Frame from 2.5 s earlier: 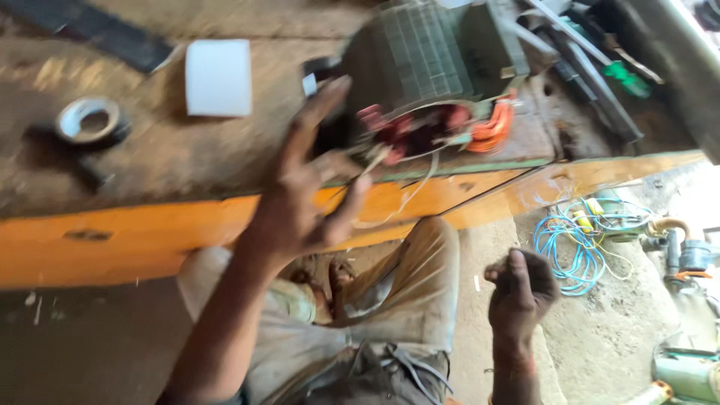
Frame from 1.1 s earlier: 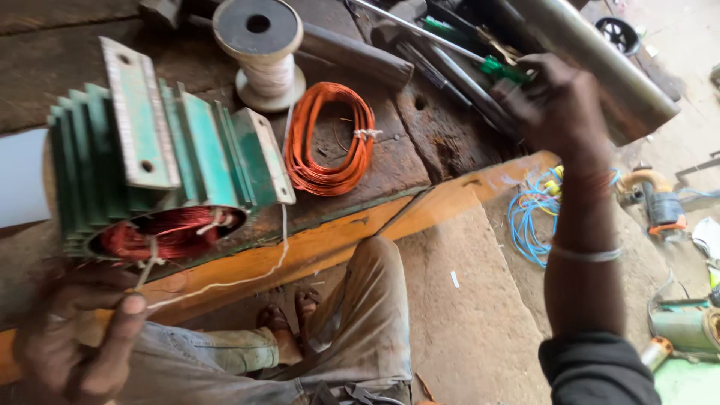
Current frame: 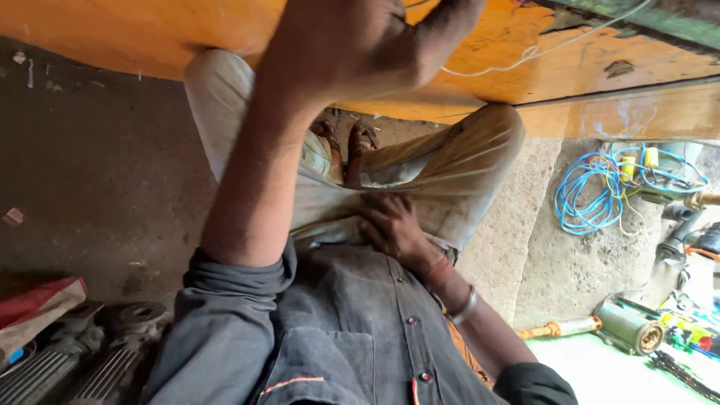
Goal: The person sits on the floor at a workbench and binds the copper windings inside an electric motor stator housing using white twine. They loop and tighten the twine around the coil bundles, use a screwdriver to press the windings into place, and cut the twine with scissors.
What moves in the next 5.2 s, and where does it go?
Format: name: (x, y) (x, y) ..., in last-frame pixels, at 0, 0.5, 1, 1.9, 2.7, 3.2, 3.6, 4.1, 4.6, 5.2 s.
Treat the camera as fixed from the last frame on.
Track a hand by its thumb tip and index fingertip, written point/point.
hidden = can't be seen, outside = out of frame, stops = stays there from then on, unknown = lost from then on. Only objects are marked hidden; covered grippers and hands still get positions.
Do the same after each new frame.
dark-handled cutting pliers: hidden hidden (456, 221) (509, 39) outside outside stops
length of white twine: hidden (545, 45) (549, 43) (479, 20) (528, 63) (647, 22) stops
right hand: (363, 226)/(359, 205) (431, 296)/(438, 261) (474, 251)/(450, 240) (532, 126)/(492, 45) (704, 178)/(708, 160) outside unknown

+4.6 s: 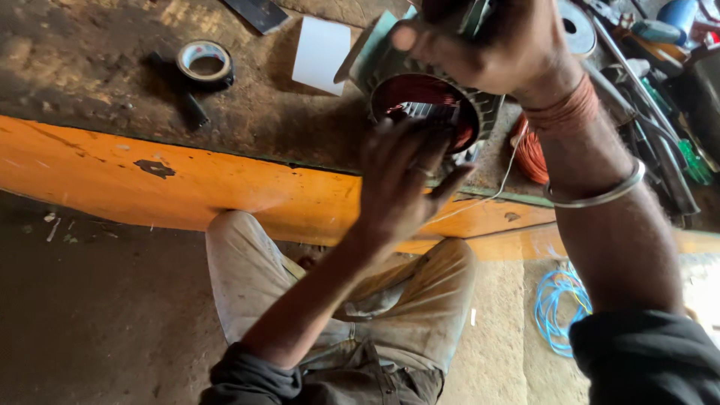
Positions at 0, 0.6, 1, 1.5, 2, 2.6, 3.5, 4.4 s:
green finned motor stator with copper windings: (430, 79) (427, 82) (430, 83) (428, 89) (448, 79) (420, 88) (466, 94) (459, 87)
long green-handled screwdriver: (655, 110) (655, 110) (655, 110) (655, 110) (655, 110) (683, 134) (472, 301) (481, 305)
left hand: (474, 170)/(443, 124) (472, 159)/(459, 143) (468, 162)/(449, 134) (471, 171)/(439, 141) (437, 126)/(394, 24) (416, 68)/(396, 45) (485, 147)/(465, 33) (439, 151)/(443, 54)
right hand: (438, 39)/(445, 23) (463, 36)/(465, 30) (450, 35)/(456, 31) (444, 48)/(437, 45) (564, 29)/(569, 37) (710, 115)/(712, 108) (476, 351)/(472, 317) (497, 369)/(489, 321)

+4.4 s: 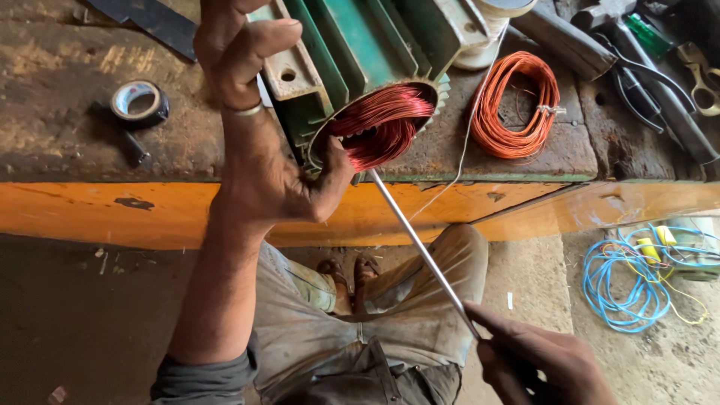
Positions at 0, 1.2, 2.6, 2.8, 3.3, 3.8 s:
green finned motor stator with copper windings: (360, 68) (361, 57) (346, 68) (340, 72) (356, 75) (372, 63)
long green-handled screwdriver: (448, 290) (401, 243) (579, 340) (680, 102) (627, 83) (627, 83)
left hand: (347, 138)/(283, 41) (336, 118)/(288, 36) (337, 135)/(227, 29) (331, 148)/(221, 58) (319, 126)/(256, 67) (342, 141)/(288, 89)
right hand: (484, 355)/(471, 306) (415, 271)/(412, 245) (589, 307)/(589, 301) (690, 153)/(697, 151) (622, 178)/(627, 177) (413, 213)/(420, 210)

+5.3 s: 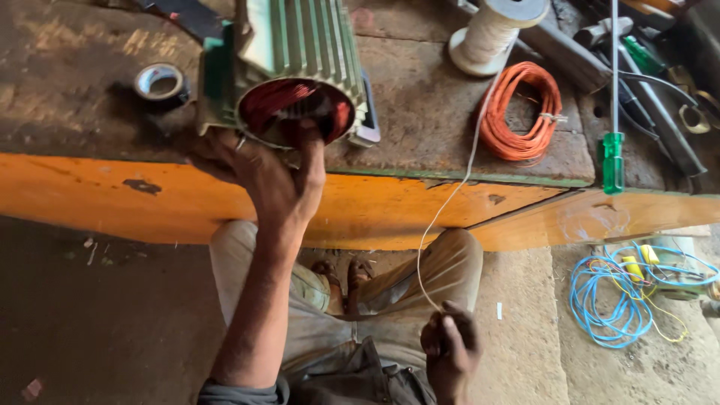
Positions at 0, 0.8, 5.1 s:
green finned motor stator with copper windings: (295, 65) (252, 72) (252, 72)
length of white twine: (425, 236) (365, 225) (319, 258)
left hand: (314, 133)/(219, 110) (384, 298)/(390, 280) (335, 313)/(316, 316)
right hand: (449, 320)/(448, 299) (473, 261)/(467, 253) (583, 253)/(685, 211)

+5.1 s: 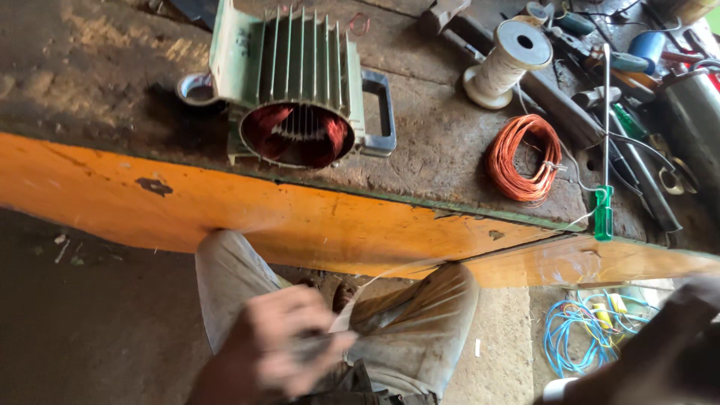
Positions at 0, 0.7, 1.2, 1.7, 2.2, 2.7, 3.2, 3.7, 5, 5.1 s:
green finned motor stator with copper windings: (298, 90) (298, 90) (360, 97) (456, 111) (443, 114) (430, 118) (419, 120) (413, 125) (400, 120) (403, 120)
length of white twine: (377, 279) (392, 267) (401, 258) (420, 227) (427, 231) (448, 247) (415, 248) (402, 256) (396, 266) (394, 264)
left hand: (344, 336)/(325, 338) (245, 191)/(214, 171) (342, 126)/(334, 79) (473, 81)/(477, 62) (471, 123)/(488, 109) unknown
right hand: (592, 296)/(684, 267) (413, 257)/(405, 244) (427, 170)/(414, 162) (450, 134)/(459, 144) (457, 150)/(460, 150) (478, 172)/(463, 157) (398, 196)/(390, 167) (374, 187)/(378, 176) (387, 197)/(386, 188) (389, 196)/(387, 186)

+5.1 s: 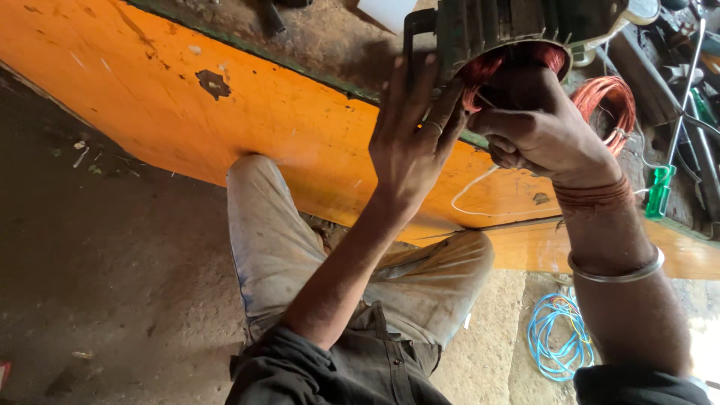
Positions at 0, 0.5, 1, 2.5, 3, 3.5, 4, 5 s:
green finned motor stator with copper windings: (512, 39) (509, 38) (514, 31) (509, 30) (513, 24) stops
length of white twine: (461, 195) (465, 197) (467, 185) (461, 188) (437, 108) (480, 141) (469, 119) (429, 80)
left hand: (463, 107)/(458, 79) (460, 104)/(453, 77) (422, 99)/(419, 94) (445, 99)/(444, 72) (416, 138)/(412, 129) (454, 128)/(459, 106) (457, 167)/(489, 116) (434, 100)/(437, 76)
right hand: (475, 122)/(472, 113) (474, 126)/(460, 102) (465, 133)/(462, 75) (469, 129)/(449, 77) (468, 149)/(475, 106) (423, 207)/(430, 194) (483, 152)/(483, 147) (477, 78)/(478, 71)

